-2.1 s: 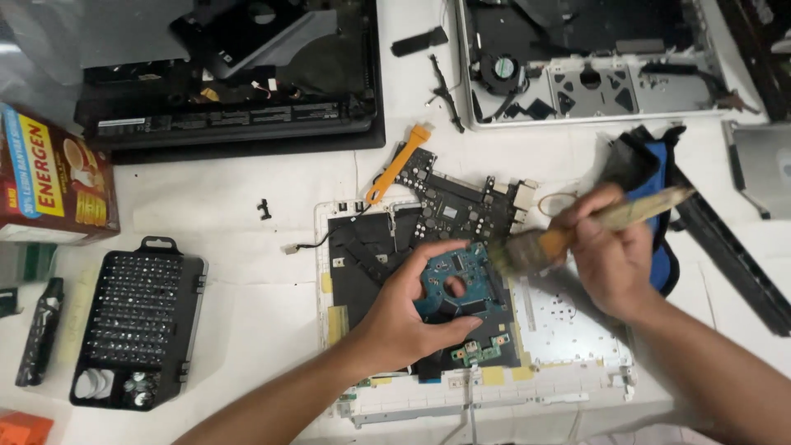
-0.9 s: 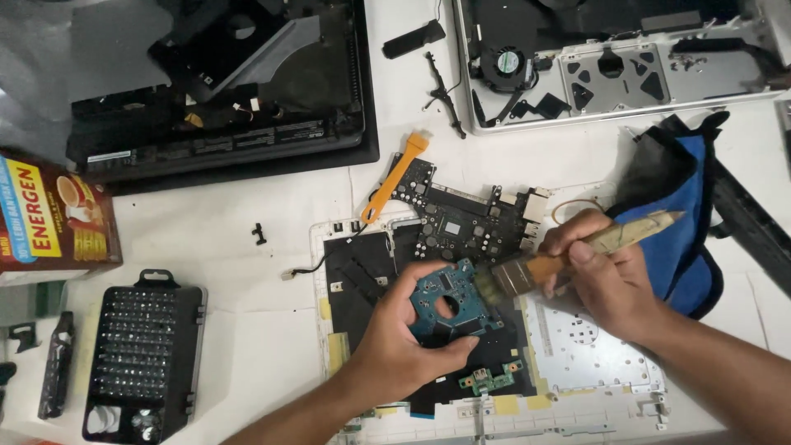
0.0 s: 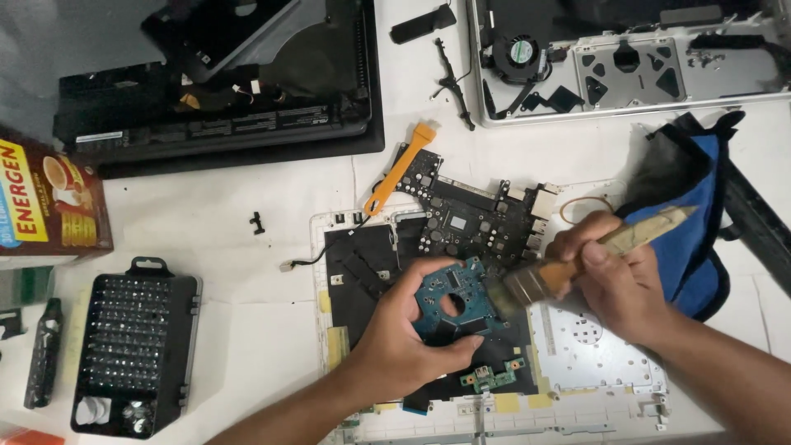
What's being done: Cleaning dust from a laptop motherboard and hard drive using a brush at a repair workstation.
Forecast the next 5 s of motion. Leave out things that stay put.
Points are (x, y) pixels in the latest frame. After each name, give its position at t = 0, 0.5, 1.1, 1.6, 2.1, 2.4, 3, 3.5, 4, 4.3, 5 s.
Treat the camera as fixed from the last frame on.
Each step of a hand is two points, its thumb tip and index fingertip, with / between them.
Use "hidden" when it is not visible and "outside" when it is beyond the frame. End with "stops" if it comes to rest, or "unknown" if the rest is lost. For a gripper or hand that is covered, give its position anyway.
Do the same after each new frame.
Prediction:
wooden-handled paintbrush: (591, 255) (591, 246) (594, 262) (592, 257) (589, 254) (599, 252) (571, 274) (553, 302) (558, 304) (572, 298) (598, 269)
left hand: (479, 341)/(466, 268) (479, 343)/(467, 270) (480, 342)/(468, 269) (479, 342)/(466, 271) (479, 342)/(466, 269) (450, 340)/(463, 270) (454, 308)/(482, 288) (467, 338)/(478, 309) (470, 349)/(483, 297) (473, 350)/(481, 299) (468, 346)/(486, 291)
right hand: (588, 250)/(572, 257) (585, 248)/(573, 257) (584, 254)/(575, 268) (587, 250)/(571, 259) (585, 250)/(569, 258) (598, 248)/(581, 257) (563, 275)/(544, 261) (539, 314)/(520, 293) (541, 316)/(518, 301) (551, 300)/(537, 303) (578, 263)/(561, 260)

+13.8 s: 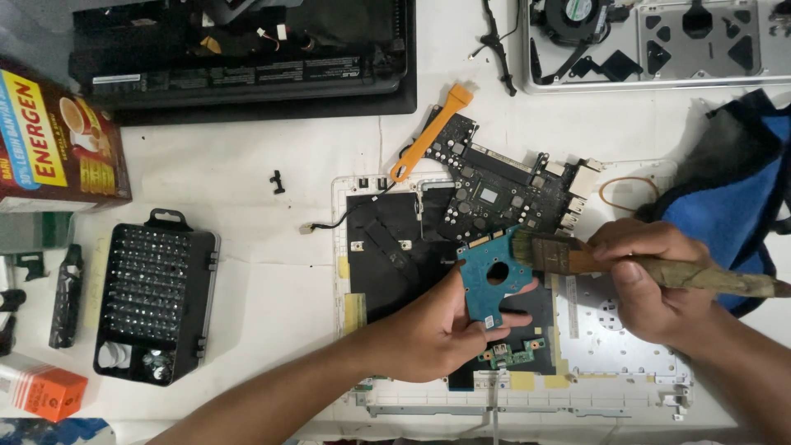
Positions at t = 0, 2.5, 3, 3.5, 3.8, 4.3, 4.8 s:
blue hard drive circuit board: (486, 273) (523, 249) (486, 256) (513, 245) stops
wooden-handled paintbrush: (650, 268) hidden (604, 295) (677, 213) (675, 216) (665, 219) (659, 216)
left hand: (494, 325)/(517, 268) (541, 314)/(534, 208) (498, 301)/(515, 238) (526, 294)/(548, 241) (524, 294)/(547, 245) (519, 290)/(544, 236) (514, 290)/(542, 260)

